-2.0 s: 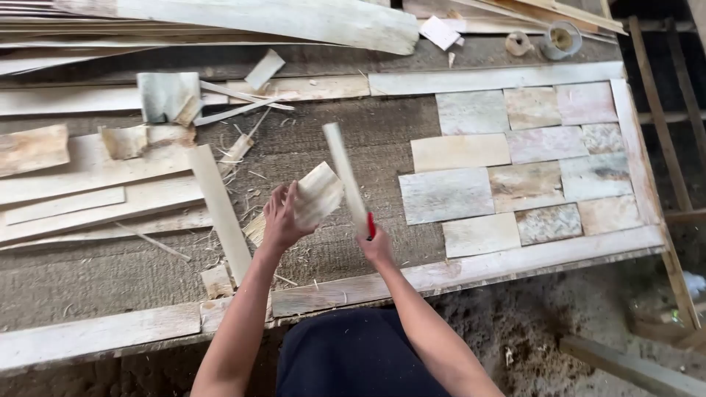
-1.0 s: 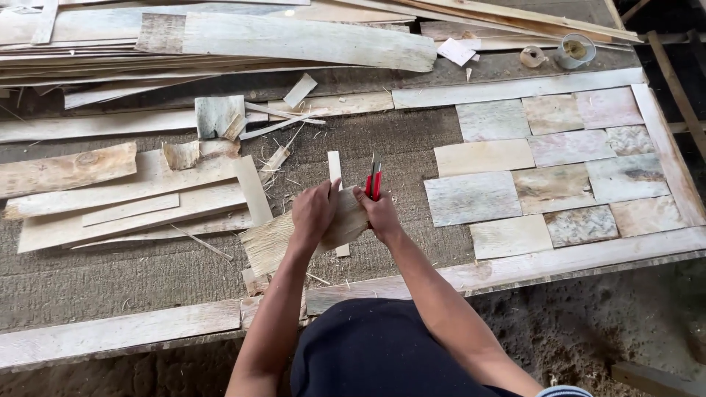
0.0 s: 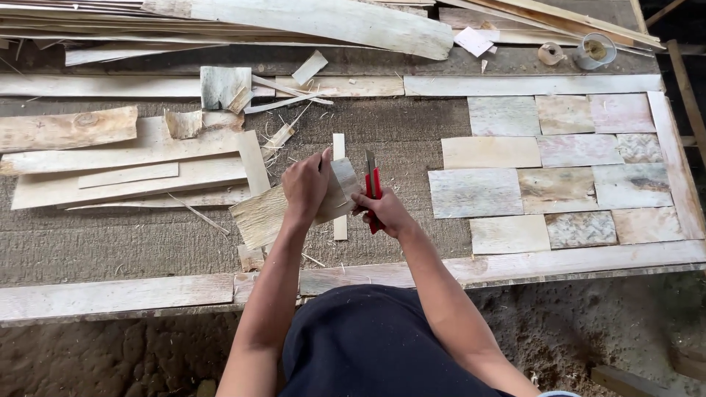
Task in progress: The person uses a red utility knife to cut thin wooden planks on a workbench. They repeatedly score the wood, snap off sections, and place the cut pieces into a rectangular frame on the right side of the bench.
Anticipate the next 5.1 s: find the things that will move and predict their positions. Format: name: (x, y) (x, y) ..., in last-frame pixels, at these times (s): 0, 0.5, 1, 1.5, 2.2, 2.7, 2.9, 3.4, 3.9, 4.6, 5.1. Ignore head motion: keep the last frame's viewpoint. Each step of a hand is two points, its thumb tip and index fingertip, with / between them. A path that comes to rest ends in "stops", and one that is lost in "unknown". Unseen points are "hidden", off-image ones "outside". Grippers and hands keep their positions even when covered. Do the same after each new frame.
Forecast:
red utility knife: (373, 187) (373, 191) (375, 194) (383, 181) (374, 189) (398, 185) (384, 192) (383, 188) (396, 189) (381, 195) (373, 198)
gray-streaked veneer piece: (296, 205) (309, 207) (309, 207) (332, 214) (311, 211) (337, 226) (338, 230) (342, 227) (342, 214) (334, 233) (322, 232)
left hand: (331, 152)/(322, 172) (330, 152)/(324, 176) (327, 154)/(323, 177) (356, 166)/(349, 189) (328, 158)/(328, 179) (349, 172)/(332, 182) (344, 168)/(331, 183) (342, 171)/(336, 185) (351, 189)/(329, 181) (351, 222)/(348, 212) (352, 216)/(348, 214)
right hand: (351, 196)/(356, 202) (357, 194)/(358, 200) (355, 201)/(361, 205) (364, 187)/(362, 191) (343, 211)/(348, 197) (361, 197)/(376, 177) (354, 201)/(364, 175) (359, 198)/(365, 192) (371, 195)/(377, 188) (362, 211)/(369, 212) (355, 213)/(371, 216)

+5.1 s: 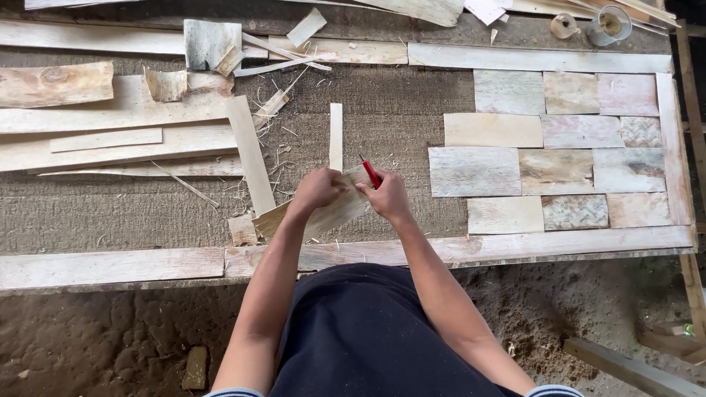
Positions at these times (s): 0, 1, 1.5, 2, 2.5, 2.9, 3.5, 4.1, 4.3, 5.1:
red utility knife: (372, 174) (401, 177) (401, 154) (385, 147) (379, 144) (378, 145) (385, 164) (394, 164) (385, 147) (378, 138)
gray-streaked veneer piece: (317, 207) (335, 184) (343, 164) (342, 158) (342, 159) (343, 160) (343, 159) (344, 159) (343, 162) (341, 166)
left hand: (348, 192)/(344, 190) (356, 205)/(361, 164) (364, 183)/(370, 149) (365, 171)/(366, 144) (364, 171)/(366, 145) (364, 171)/(365, 145) (365, 169)/(366, 144) (366, 171)/(366, 145) (366, 175)/(365, 143) (366, 178)/(365, 145)
right hand: (352, 189)/(369, 192) (382, 181)/(387, 178) (393, 154)/(394, 164) (382, 159)/(386, 164) (378, 157)/(382, 162) (377, 158)/(381, 164) (385, 180)/(389, 184) (394, 174)/(396, 186) (387, 155)/(389, 163) (379, 149)/(382, 158)

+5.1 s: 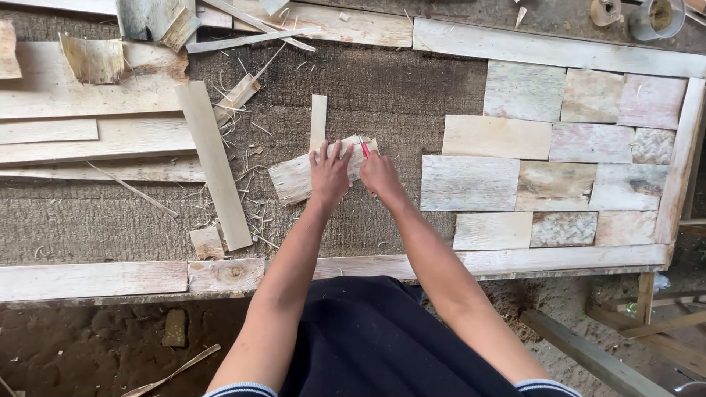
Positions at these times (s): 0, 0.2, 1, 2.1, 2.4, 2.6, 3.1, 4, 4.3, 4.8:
red utility knife: (365, 149) (365, 150) (365, 150) (387, 173) (389, 177) (380, 188) (369, 215) (372, 219) (369, 220) (348, 215)
gray-streaked veneer piece: (321, 171) (321, 171) (321, 171) (315, 176) (316, 189) (309, 197) (285, 229) (290, 247) (306, 246) (289, 247)
left hand: (349, 187)/(350, 149) (349, 187)/(351, 149) (348, 187)/(351, 149) (344, 188)/(349, 143) (342, 211)/(350, 161) (331, 219)/(346, 171) (338, 204)/(338, 197) (342, 221)/(342, 216) (341, 225)/(347, 222) (312, 206)/(310, 200)
right hand: (365, 164)/(368, 171) (364, 165)/(368, 170) (363, 168)/(367, 173) (377, 178)/(376, 183) (371, 169)/(377, 169) (361, 177)/(364, 182) (345, 214)/(348, 212) (349, 217)/(352, 221) (351, 216)/(354, 217) (328, 204)/(334, 212)

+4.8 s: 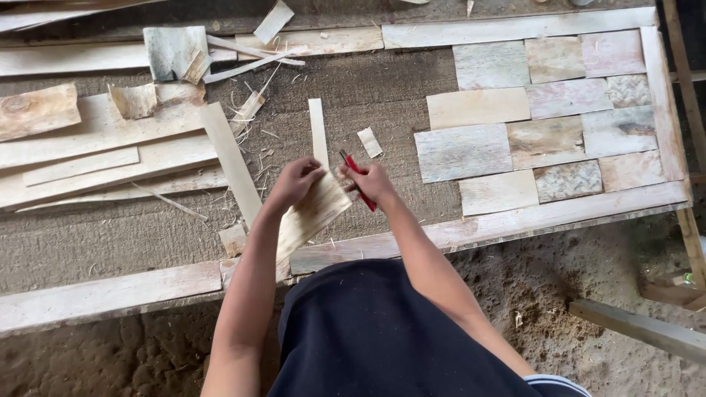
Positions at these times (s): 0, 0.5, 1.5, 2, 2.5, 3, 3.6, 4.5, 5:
red utility knife: (356, 178) (371, 148) (314, 200) (375, 171) (439, 155) (460, 152) (450, 111) (442, 105) (442, 105)
gray-streaked veneer piece: (309, 215) (280, 227) (250, 177) (296, 161) (370, 148) (400, 157) (394, 120) stops
small veneer offcut: (370, 142) (368, 141) (321, 188) (295, 212) stops
left hand: (323, 174)/(321, 171) (260, 176)/(262, 175) (204, 194)/(195, 190) (255, 180)/(240, 174) (335, 160)/(322, 145) (382, 176)/(356, 155) (375, 143)/(353, 122) stops
right hand: (336, 168)/(344, 179) (364, 158)/(374, 140) (308, 207)/(308, 202) (358, 159)/(358, 160) (421, 144)/(421, 144) (447, 156)/(445, 151) (439, 114)/(435, 110) (435, 114)/(429, 111) (435, 115)/(430, 113)

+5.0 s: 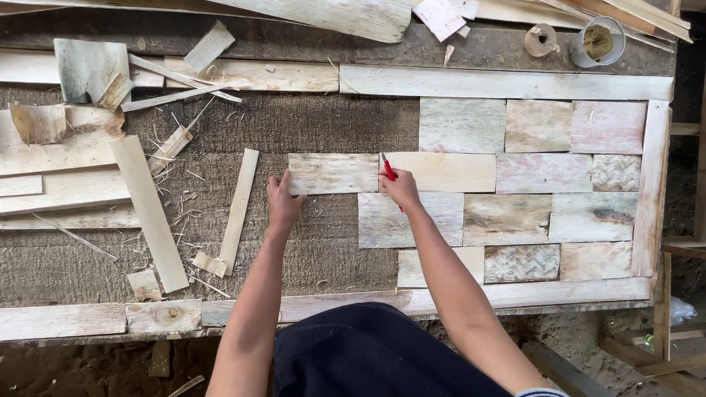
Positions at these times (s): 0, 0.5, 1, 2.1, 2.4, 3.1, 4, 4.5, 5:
red utility knife: (389, 169) (390, 171) (396, 196) (394, 258) (343, 276) (279, 270) (178, 264) (229, 257) (233, 260)
narrow pale wooden strip: (238, 212) (238, 212) (238, 212) (206, 244) (245, 262) (237, 289) (96, 279) (158, 274) (162, 278)
small veneer offcut: (211, 264) (211, 264) (211, 264) (198, 265) (249, 281) (219, 283) (108, 271) (105, 258) (105, 260)
beige wooden slat: (149, 214) (149, 214) (149, 214) (149, 214) (149, 214) (149, 214) (149, 214) (149, 214) (155, 195)
left hand: (305, 198)/(288, 172) (307, 199)/(287, 172) (293, 212)/(279, 193) (208, 269)/(206, 261) (249, 277)/(247, 268) (216, 292)/(212, 277) (93, 282)/(91, 272) (128, 268)/(119, 258) (136, 244)/(140, 238)
right hand: (379, 180)/(377, 174) (379, 180)/(378, 174) (382, 197)/(382, 192) (379, 258)/(380, 255) (322, 281)/(323, 274) (276, 275)/(280, 268) (169, 277)/(178, 263) (218, 267)/(235, 255) (223, 268)/(241, 265)

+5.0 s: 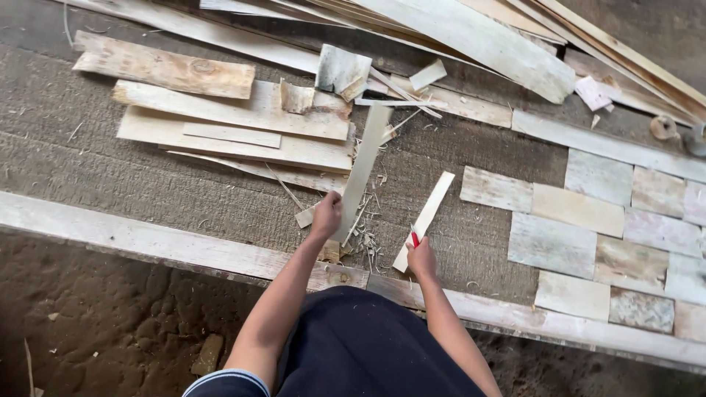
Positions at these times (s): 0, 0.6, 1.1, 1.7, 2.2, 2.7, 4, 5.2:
red utility knife: (415, 238) (415, 237) (416, 236) (415, 237) (415, 236) (416, 236) (363, 212) (342, 204)
narrow pale wooden strip: (424, 222) (423, 220) (422, 220) (423, 220) (422, 219) (423, 218) (384, 196) (350, 187)
beige wooden slat: (362, 171) (327, 185) stops
short pale veneer strip: (232, 136) (232, 136) (231, 133) (208, 144) (206, 142) (206, 142) hidden hidden
long wide cream veneer sheet: (236, 109) (236, 109) (236, 109) (236, 109) (236, 109) (233, 108) (216, 113) (190, 150)
left hand: (342, 205)/(344, 201) (276, 150)/(256, 138) (279, 141)/(266, 131) (277, 162)/(284, 152) (281, 131)/(289, 125) (286, 123)/(294, 117) (273, 80)/(290, 73) (251, 117)/(266, 105)
right hand: (407, 243)/(418, 245) (406, 241)/(418, 243) (406, 239)/(416, 244) (406, 240)/(418, 242) (406, 238)/(414, 243) (406, 239)/(415, 244) (364, 217)/(373, 211) (340, 218)/(348, 204)

